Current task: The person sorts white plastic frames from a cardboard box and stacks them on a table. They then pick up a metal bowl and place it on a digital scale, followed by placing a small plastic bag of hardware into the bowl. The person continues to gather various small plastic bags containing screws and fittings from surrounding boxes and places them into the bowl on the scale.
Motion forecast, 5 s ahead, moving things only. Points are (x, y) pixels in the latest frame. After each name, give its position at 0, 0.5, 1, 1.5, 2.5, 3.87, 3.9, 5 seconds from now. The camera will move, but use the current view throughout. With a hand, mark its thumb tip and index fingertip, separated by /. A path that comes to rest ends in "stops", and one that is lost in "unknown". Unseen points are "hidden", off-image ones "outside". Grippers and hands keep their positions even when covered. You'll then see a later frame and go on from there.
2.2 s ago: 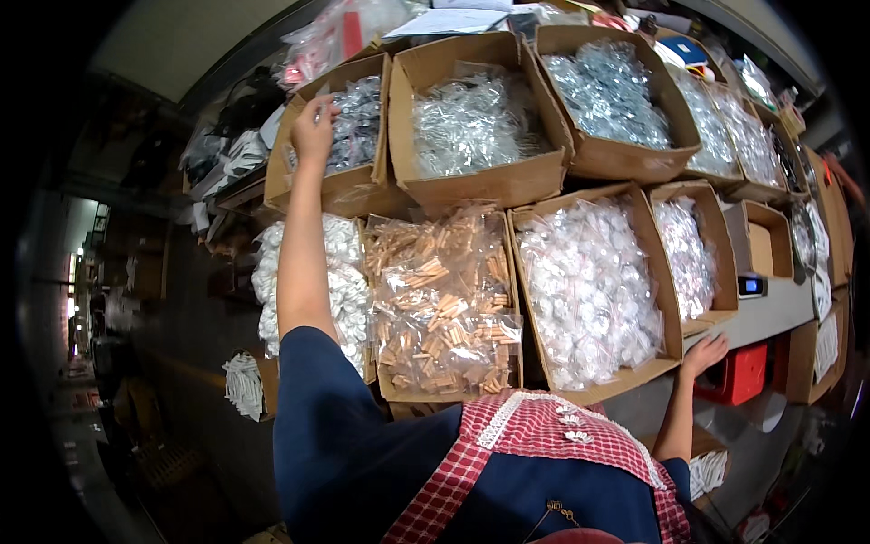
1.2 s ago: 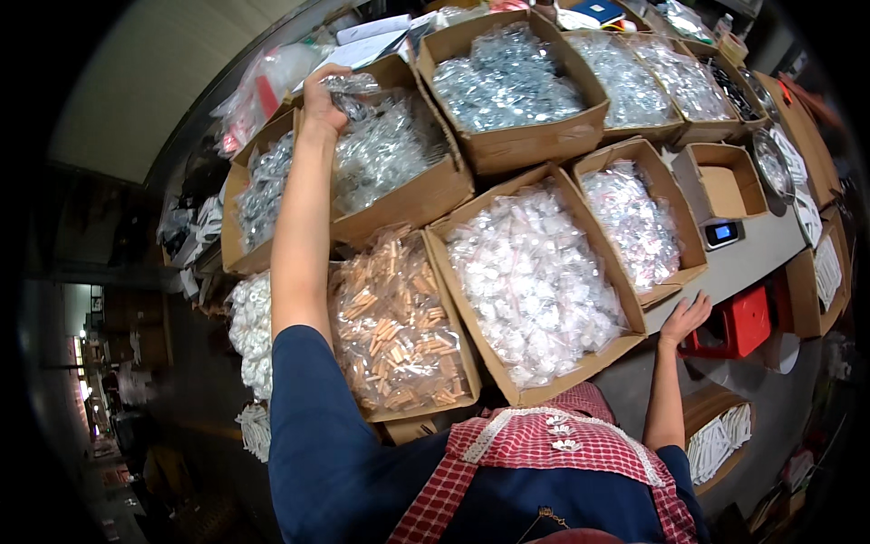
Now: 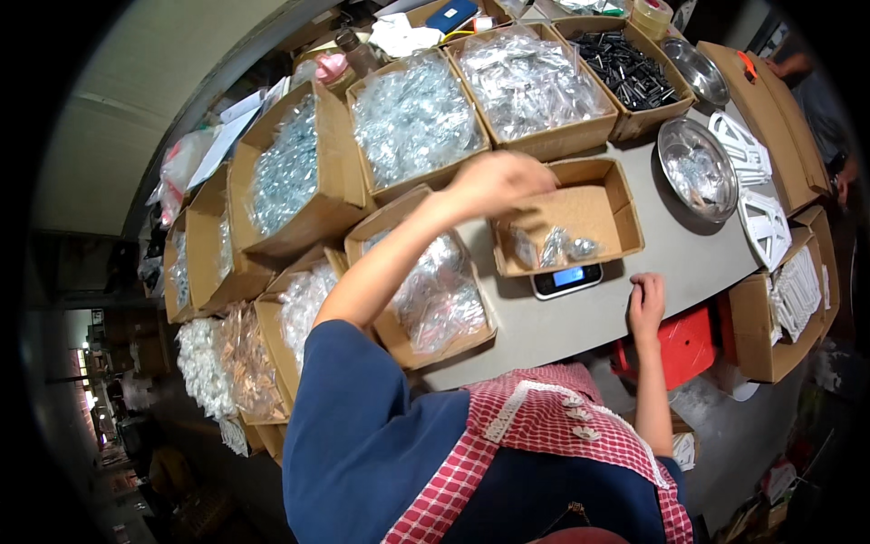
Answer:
small clear bags of metal fittings: hidden (424, 90) (514, 62) (563, 221) hidden hidden hidden hidden
small black hex key: hidden hidden hidden hidden (556, 234) (602, 205) (602, 205) hidden
small bag of white plastic parts: hidden hidden hidden hidden hidden (326, 287) (326, 288) (235, 355)
left hand: (534, 190)/(531, 179) (437, 96)/(431, 80) (531, 69)/(531, 65) (561, 227)/(567, 204) (585, 201)/(588, 194) (337, 284)/(321, 282) (336, 282)/(322, 280) (242, 358)/(229, 357)
right hand: (639, 287)/(635, 281) (636, 293)/(635, 283) (638, 288)/(635, 280) (662, 287)/(658, 281) (682, 275)/(676, 270) (689, 250)/(691, 238) (689, 250)/(691, 238) (649, 289)/(658, 276)

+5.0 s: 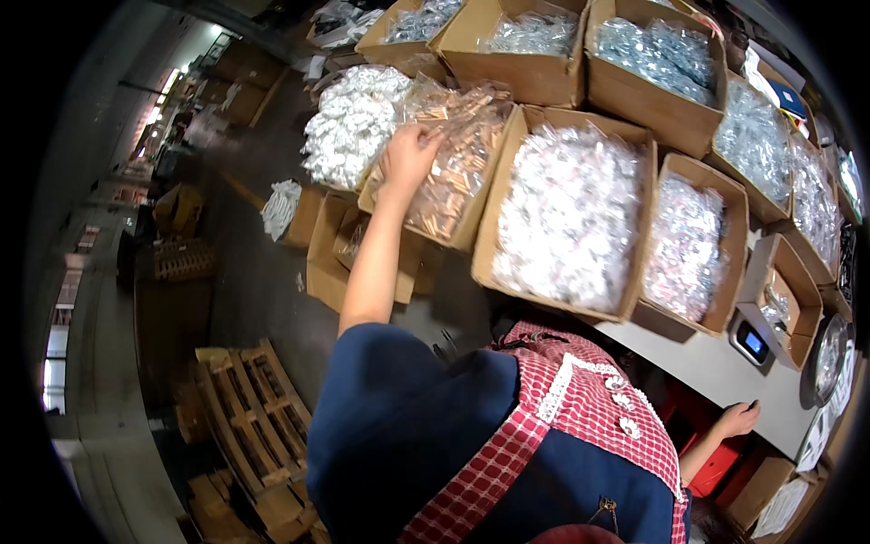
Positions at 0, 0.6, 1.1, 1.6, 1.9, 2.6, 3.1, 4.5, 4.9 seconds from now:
small bag of white plastic parts: (430, 132) (351, 144) (384, 208) (360, 192) (307, 197) (398, 196) (538, 207) hidden hidden
small bag of wooden dowels: hidden hidden (397, 196) (389, 177) (330, 188) (419, 208) (548, 246) (803, 308) (803, 308)
small bag of white plastic caps: hidden hidden hidden hidden hidden (321, 145) (587, 209) (812, 333) (812, 333)
left hand: (438, 141)/(418, 128) (366, 136)/(368, 131) (400, 209)/(388, 201) (372, 182)/(373, 184) (298, 189)/(300, 188) (331, 147)/(332, 149) (545, 168)/(552, 185) (798, 282)/(796, 255) (758, 289)/(763, 279)
right hand: (747, 404)/(757, 400) (693, 362)/(710, 358) (692, 360)/(708, 358) (685, 356)/(702, 355) (683, 357)/(701, 356) (679, 359)/(697, 358) (650, 366)/(670, 349) (654, 459)/(655, 458) (772, 452)/(773, 444)

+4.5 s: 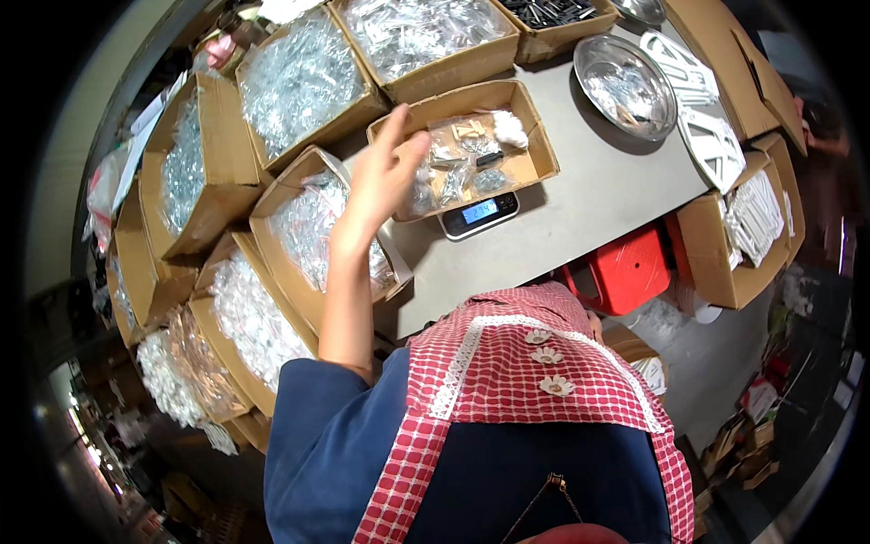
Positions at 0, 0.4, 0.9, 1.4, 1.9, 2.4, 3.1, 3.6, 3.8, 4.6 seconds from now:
small open cardboard tray: (465, 150) (465, 150) (465, 150) (465, 150) (520, 172) outside outside (589, 40) (502, 119) (455, 146)
left hand: (415, 137)/(397, 113) (328, 265)/(327, 246) (447, 292)/(429, 278) (442, 283)/(409, 284) (431, 287)/(402, 286) (423, 299)/(397, 297) (423, 305)/(397, 305) (431, 300)/(402, 297) (433, 291)/(405, 288) (449, 298)/(430, 282)
right hand: (582, 316)/(585, 312) (664, 217)/(656, 210) (584, 166)/(573, 162) (550, 126)/(534, 136) (599, 180)/(568, 174) (714, 32)/(711, 27) (693, 19)/(713, 11) (674, 76)/(652, 76) (587, 107)/(556, 110) (568, 188)/(565, 169)

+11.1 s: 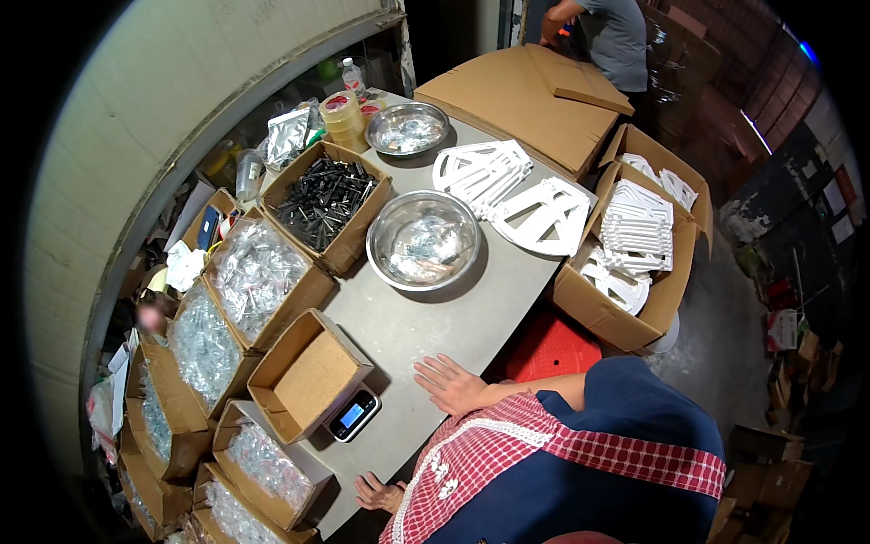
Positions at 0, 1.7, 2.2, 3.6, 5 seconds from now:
left hand: (383, 476)/(366, 473) (381, 477)/(367, 473) (378, 475)/(367, 473) (381, 478)/(368, 474) (212, 531)/(208, 524)

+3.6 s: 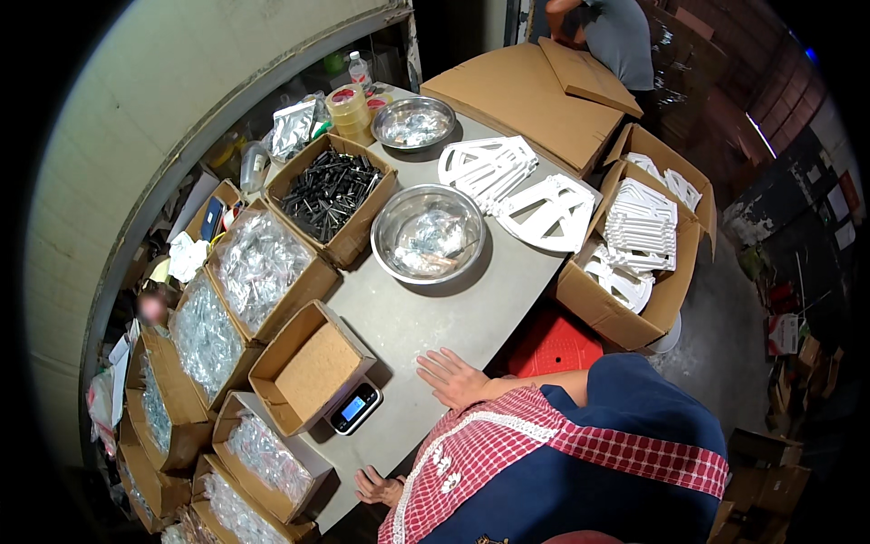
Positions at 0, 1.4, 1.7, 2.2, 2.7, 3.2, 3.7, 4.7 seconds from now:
left hand: (381, 471)/(368, 467) (209, 522)/(206, 514) (151, 497)/(149, 490) (150, 475)/(139, 479) (140, 486)/(140, 491) (143, 488)/(145, 491) (130, 450)/(125, 443) outside
right hand: (437, 395)/(421, 370) (463, 341)/(455, 323) (479, 342)/(486, 329) (404, 347)/(413, 332) (442, 348)/(458, 332) (446, 386)/(461, 373) (374, 448)/(387, 435) outside

